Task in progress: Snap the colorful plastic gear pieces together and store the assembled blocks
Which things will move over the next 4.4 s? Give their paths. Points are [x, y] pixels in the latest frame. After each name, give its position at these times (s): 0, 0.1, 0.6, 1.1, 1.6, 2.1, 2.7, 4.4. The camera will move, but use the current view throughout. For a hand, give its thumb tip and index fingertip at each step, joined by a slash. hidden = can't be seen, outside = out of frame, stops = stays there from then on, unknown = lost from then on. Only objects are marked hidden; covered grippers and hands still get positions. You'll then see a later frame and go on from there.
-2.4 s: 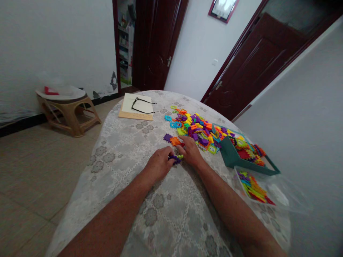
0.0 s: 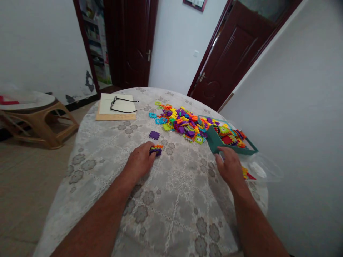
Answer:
stack of purple, green and orange gear pieces: [156, 150] [156, 150] [156, 149] [155, 149] [147, 142] [143, 139] [152, 147] hidden
orange gear piece: [158, 147] [158, 147] [158, 147] [157, 146] [149, 139] [145, 136] [153, 144] hidden
purple square gear piece: [154, 135] [154, 135] [154, 135] [155, 143] [153, 145] [156, 139] [162, 145] hidden
left hand: [154, 153]/[156, 150] [152, 153]/[156, 150] [152, 153]/[155, 151] [151, 152]/[155, 149] [144, 145]/[145, 142] [141, 143]/[142, 139] [147, 150]/[147, 140] [154, 154]/[155, 150]
right hand: [217, 156]/[216, 149] [199, 153]/[196, 147] [155, 140]/[155, 132] [158, 146]/[157, 137] [152, 151]/[151, 142] [160, 140]/[158, 141] [162, 147]/[157, 144] unknown

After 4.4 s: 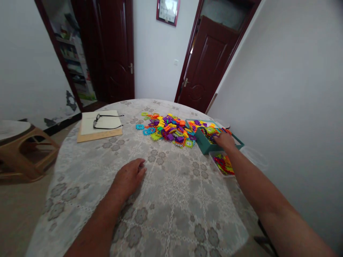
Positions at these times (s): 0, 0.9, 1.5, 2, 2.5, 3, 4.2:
bunch of mixed colorful plastic pieces: [159, 128] [159, 128] [160, 133] [162, 136] [163, 149] [167, 153] [170, 155]
handful of yellow and green ridged blocks: hidden hidden hidden hidden hidden [172, 145] [178, 164]
left hand: [143, 169]/[145, 163] [148, 136]/[140, 129] unknown

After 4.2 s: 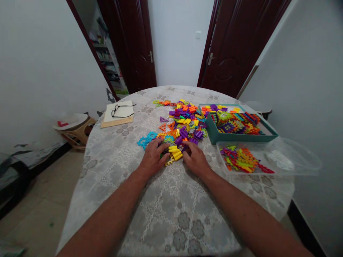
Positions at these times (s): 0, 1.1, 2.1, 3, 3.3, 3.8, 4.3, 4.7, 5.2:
bunch of mixed colorful plastic pieces: [169, 143] [162, 143] stops
handful of yellow and green ridged blocks: [176, 152] [172, 155] [182, 152] [168, 165] [182, 145] [182, 147] [197, 121] [191, 109] [191, 109]
purple open-frame gear piece: hidden [160, 150] [156, 166] [157, 164] [146, 150] [131, 138] [137, 143] stops
left hand: [168, 154]/[170, 146] [160, 149]/[162, 145] [153, 167]/[161, 158] [158, 165]/[163, 163] [152, 150]/[154, 148] [130, 136]/[132, 134] [137, 139]/[140, 138] [138, 139]/[141, 139] [138, 140]/[142, 139]
right hand: [185, 152]/[182, 143] [172, 160]/[168, 148] [182, 152]/[182, 152] [167, 168]/[165, 161] [183, 149]/[182, 144] [182, 151]/[182, 145] [195, 118]/[198, 119] [215, 93]/[218, 92] [195, 131]/[193, 128]

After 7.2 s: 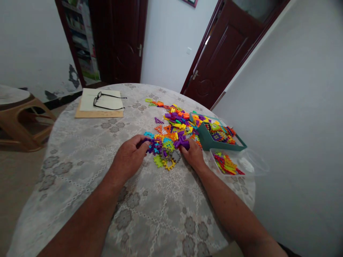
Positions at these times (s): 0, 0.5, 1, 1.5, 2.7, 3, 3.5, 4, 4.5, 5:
purple open-frame gear piece: [147, 145] [146, 144] [148, 147] [147, 146] [151, 151] [150, 149] [149, 154] [157, 160] [156, 165] [155, 166]
purple ridged block: hidden hidden hidden hidden hidden hidden [161, 151] [161, 151] [161, 151] [171, 147]
gray square gear piece: [176, 156] [176, 156] [176, 156] [176, 156] [176, 156] [176, 156] [177, 150] [162, 158] [156, 164] [156, 165]
left hand: [151, 142]/[152, 142] [152, 142]/[152, 144] [153, 144]/[154, 145] [153, 144]/[154, 145] [154, 151]/[156, 151] [150, 150]/[153, 149] [150, 153]/[155, 153] [154, 159]/[157, 158] [152, 167]/[156, 168] [151, 168]/[154, 168]
right hand: [182, 146]/[183, 144] [182, 142]/[182, 138] [181, 140]/[181, 138] [175, 145]/[176, 142] [206, 112]/[210, 108] [191, 125]/[189, 125] [176, 151]/[173, 142] [167, 164]/[162, 158] [168, 157]/[161, 149] [172, 151]/[169, 145]

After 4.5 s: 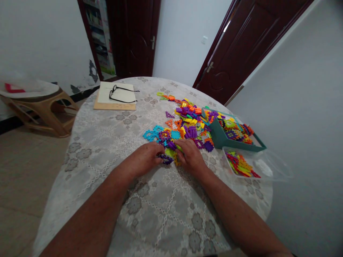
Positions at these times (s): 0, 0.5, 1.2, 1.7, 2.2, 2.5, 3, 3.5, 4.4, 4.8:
purple open-frame gear piece: [165, 158] [164, 159] [165, 157] [170, 163] [170, 167] [171, 166] [172, 167] [170, 166] [175, 164] [176, 164]
purple ridged block: [172, 145] [181, 142] hidden hidden hidden hidden hidden hidden hidden hidden
gray square gear piece: [166, 157] [165, 158] [165, 156] [171, 162] [170, 165] [170, 165] [172, 165] [169, 164] [176, 160] [179, 162]
yellow open-frame gear piece: [179, 159] [179, 159] [179, 159] [179, 159] [180, 158] [180, 158] [178, 159] [172, 160] [176, 157] [177, 159]
lime square gear piece: [170, 153] [170, 153] [170, 153] [170, 153] [170, 153] [170, 153] [170, 153] [172, 154] [176, 155] [180, 157]
left hand: [161, 160]/[165, 161] [160, 160]/[163, 161] [161, 159]/[162, 160] [166, 164]/[166, 164] [164, 166]/[171, 163] [165, 166]/[168, 165] [166, 166]/[169, 164] [166, 167]/[167, 164] [170, 166]/[176, 150] [173, 166]/[178, 160]
right hand: [177, 151]/[171, 143] [182, 146]/[178, 140] [197, 148]/[195, 146] [192, 155]/[189, 152] [179, 166]/[173, 163] [182, 162]/[181, 154] [180, 164]/[180, 162] [180, 162]/[174, 157] [184, 159]/[180, 158] [176, 171]/[175, 156]

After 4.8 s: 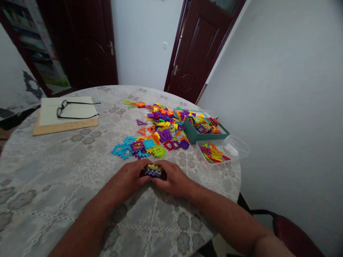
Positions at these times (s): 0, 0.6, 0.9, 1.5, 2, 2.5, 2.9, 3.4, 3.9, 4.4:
purple open-frame gear piece: [153, 173] [202, 125] [200, 125] hidden hidden hidden hidden hidden hidden hidden
yellow open-frame gear piece: [154, 168] [203, 122] hidden hidden hidden hidden hidden hidden hidden hidden
lime green gear pieces: [158, 151] [158, 151] [158, 151] [158, 151] [159, 155] [152, 165] [152, 162] [149, 166] [145, 170] [142, 170]
left hand: [150, 177]/[155, 168] [149, 169]/[152, 160] [148, 169]/[151, 162] [134, 159]/[137, 158] [141, 165]/[143, 162] [145, 170]/[147, 166] [144, 172]/[147, 171] [141, 172]/[146, 170] [141, 173]/[145, 170] [138, 174]/[139, 176]
right hand: [154, 181]/[150, 166] [201, 125]/[204, 119] [199, 126]/[201, 122] [171, 152]/[168, 148] [160, 160]/[157, 151] [155, 162]/[157, 166] [159, 157]/[161, 162] [158, 165]/[150, 164] [158, 169]/[147, 166] [154, 165]/[154, 163]

